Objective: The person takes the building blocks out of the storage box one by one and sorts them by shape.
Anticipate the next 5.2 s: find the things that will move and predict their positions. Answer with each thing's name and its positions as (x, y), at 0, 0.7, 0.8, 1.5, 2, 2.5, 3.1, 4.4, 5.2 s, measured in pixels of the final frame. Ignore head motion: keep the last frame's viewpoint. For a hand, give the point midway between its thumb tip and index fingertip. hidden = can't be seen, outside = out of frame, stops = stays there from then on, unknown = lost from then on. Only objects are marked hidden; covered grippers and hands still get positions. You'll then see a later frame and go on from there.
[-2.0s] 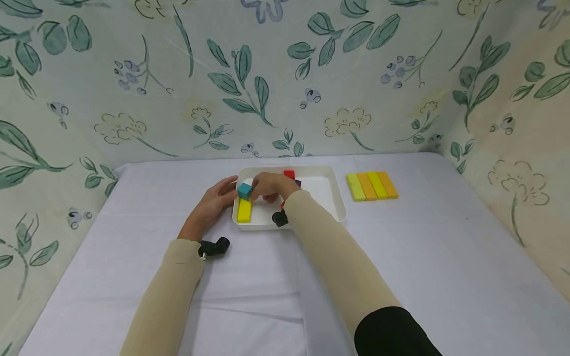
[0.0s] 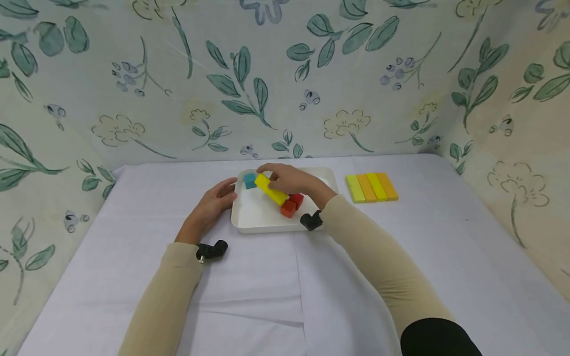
long yellow block: (271, 190) (342, 169) (357, 168) (407, 176) (402, 181) (400, 182) stops
right hand: (267, 180) (341, 159) (355, 157) (411, 166) (408, 171) (409, 174) (408, 176) stops

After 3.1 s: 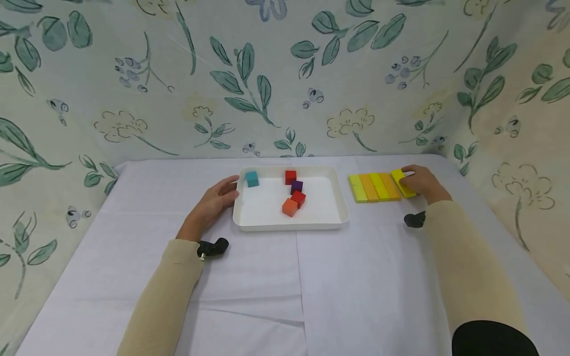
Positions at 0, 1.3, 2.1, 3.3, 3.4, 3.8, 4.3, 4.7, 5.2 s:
right hand: (411, 176) (408, 178) (409, 179) (341, 153) (334, 155) (308, 178) (271, 181) (255, 180) (251, 185)

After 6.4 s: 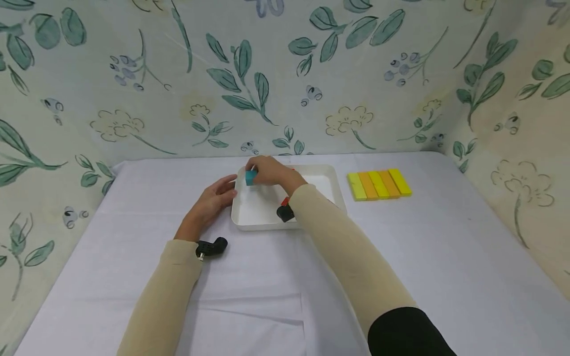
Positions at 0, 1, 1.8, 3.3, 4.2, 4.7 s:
teal cube: (251, 177) (361, 181) (368, 208) stops
right hand: (253, 177) (366, 178) (373, 207) (334, 189) (299, 199) (300, 199)

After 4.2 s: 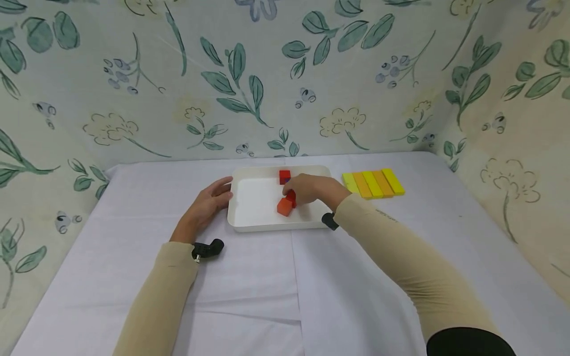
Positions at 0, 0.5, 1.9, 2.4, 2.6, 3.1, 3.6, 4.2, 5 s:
red cube: (291, 198) (293, 195) (386, 205) (377, 209) stops
red cube: (285, 176) (285, 176) (285, 176) (285, 176) (285, 176) (285, 176) (285, 176) (285, 176) (275, 182)
right hand: (295, 200) (295, 199) (389, 207) (378, 210) (375, 210) (376, 209) (368, 187) (299, 173) (278, 183)

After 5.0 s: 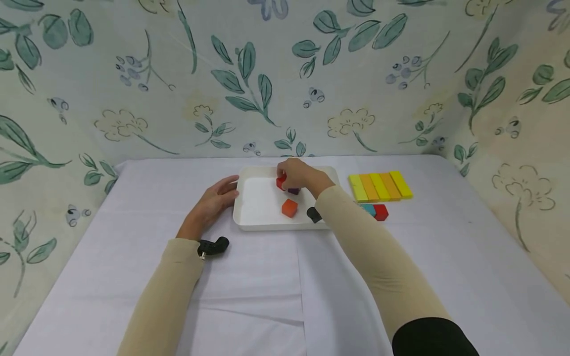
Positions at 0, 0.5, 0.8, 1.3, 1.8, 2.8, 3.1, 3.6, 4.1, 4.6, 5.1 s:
red cube: (281, 182) (280, 182) (280, 179) (299, 170) (360, 177) (404, 211) (398, 213) (394, 212) stops
right hand: (284, 183) (282, 181) (282, 177) (302, 168) (366, 178) (410, 209) (404, 210) (401, 209) (399, 209) (404, 201) (382, 189)

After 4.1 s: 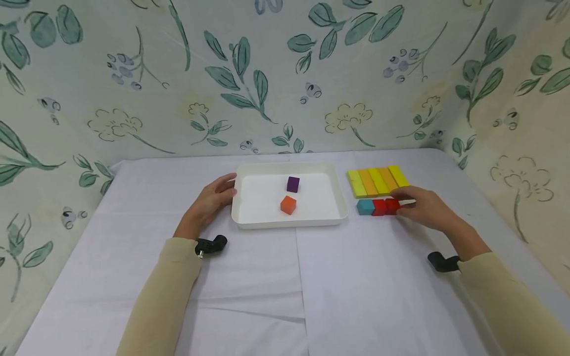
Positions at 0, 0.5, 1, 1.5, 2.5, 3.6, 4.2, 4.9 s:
purple cube: (293, 184) (293, 184) (293, 184) (293, 184) (293, 183) (291, 174) (324, 185) (369, 186)
right hand: (397, 204) (402, 196) (380, 184) (339, 174) (297, 182) (293, 175) (327, 185) (373, 187)

